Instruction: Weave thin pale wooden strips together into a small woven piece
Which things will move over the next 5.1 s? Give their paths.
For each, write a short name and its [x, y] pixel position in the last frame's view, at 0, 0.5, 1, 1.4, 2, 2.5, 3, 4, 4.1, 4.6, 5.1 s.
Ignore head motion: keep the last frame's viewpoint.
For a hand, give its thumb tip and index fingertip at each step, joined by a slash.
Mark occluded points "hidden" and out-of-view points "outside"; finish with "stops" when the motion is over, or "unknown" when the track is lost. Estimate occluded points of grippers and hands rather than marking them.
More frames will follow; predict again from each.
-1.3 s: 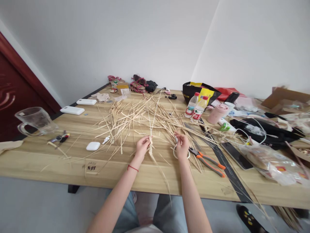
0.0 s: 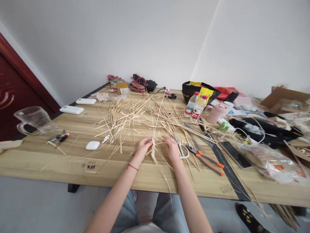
small woven piece of pale wooden strips: [153, 150] [156, 150] [155, 146] [153, 141] [148, 138] [148, 141] [148, 139] [149, 139] [148, 139] [149, 139] [152, 139]
left hand: [155, 141]/[155, 139] [157, 144]/[156, 143] [155, 141]/[153, 141] [153, 141]/[152, 140] [146, 137]/[145, 136] [144, 136]/[143, 135] [147, 137]/[146, 137] [149, 138]/[148, 139] [148, 138]/[147, 138] [147, 136]/[145, 136] [152, 140]/[151, 140]
right hand: [167, 144]/[161, 143] [164, 143]/[159, 142] [159, 145]/[154, 141] [156, 149]/[152, 142] [153, 149]/[153, 148] [159, 168]/[159, 164] [150, 149]/[150, 146] [153, 148]/[152, 148] [151, 150]/[150, 151] [151, 156]/[151, 154] [152, 146]/[153, 145]

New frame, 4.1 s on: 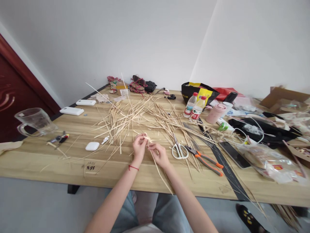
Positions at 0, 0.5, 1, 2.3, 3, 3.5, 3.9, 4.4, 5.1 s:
small woven piece of pale wooden strips: [148, 139] [149, 139] [151, 140] [152, 141] [152, 144] [152, 143] [152, 143] [150, 143] [153, 143]
right hand: [151, 151]/[150, 151] [150, 157]/[150, 154] [151, 146]/[153, 146] [154, 144]/[154, 148] [157, 145]/[158, 152] [156, 146]/[156, 150] [155, 144]/[153, 147] stops

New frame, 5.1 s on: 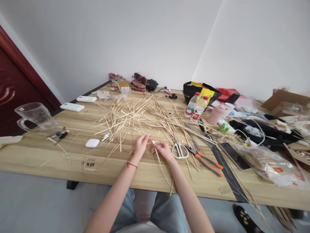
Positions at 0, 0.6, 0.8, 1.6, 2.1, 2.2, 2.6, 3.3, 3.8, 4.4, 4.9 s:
left hand: [150, 136]/[152, 137] [152, 139]/[152, 140] [152, 139]/[152, 140] [152, 140]/[151, 141] [155, 142]/[152, 142] [154, 141]/[152, 141] [153, 140]/[152, 142] [153, 139]/[151, 140] [151, 138]/[151, 137] [155, 140]/[155, 137] [153, 138]/[154, 139]

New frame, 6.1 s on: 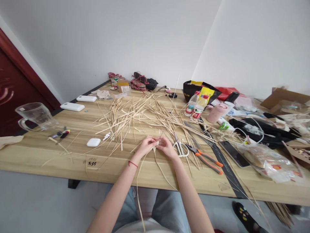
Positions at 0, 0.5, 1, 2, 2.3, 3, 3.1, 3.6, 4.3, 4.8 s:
right hand: [156, 147]/[157, 140] [156, 145]/[156, 139] [158, 142]/[158, 141] stops

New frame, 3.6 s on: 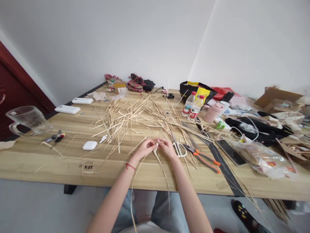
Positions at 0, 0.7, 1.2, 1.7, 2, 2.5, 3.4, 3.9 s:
left hand: [157, 146]/[155, 147] [156, 146]/[156, 149] [156, 145]/[156, 149] [156, 144]/[159, 146] [159, 148]/[161, 144] [158, 152]/[159, 145] [156, 149]/[155, 149] [158, 147]/[156, 144]

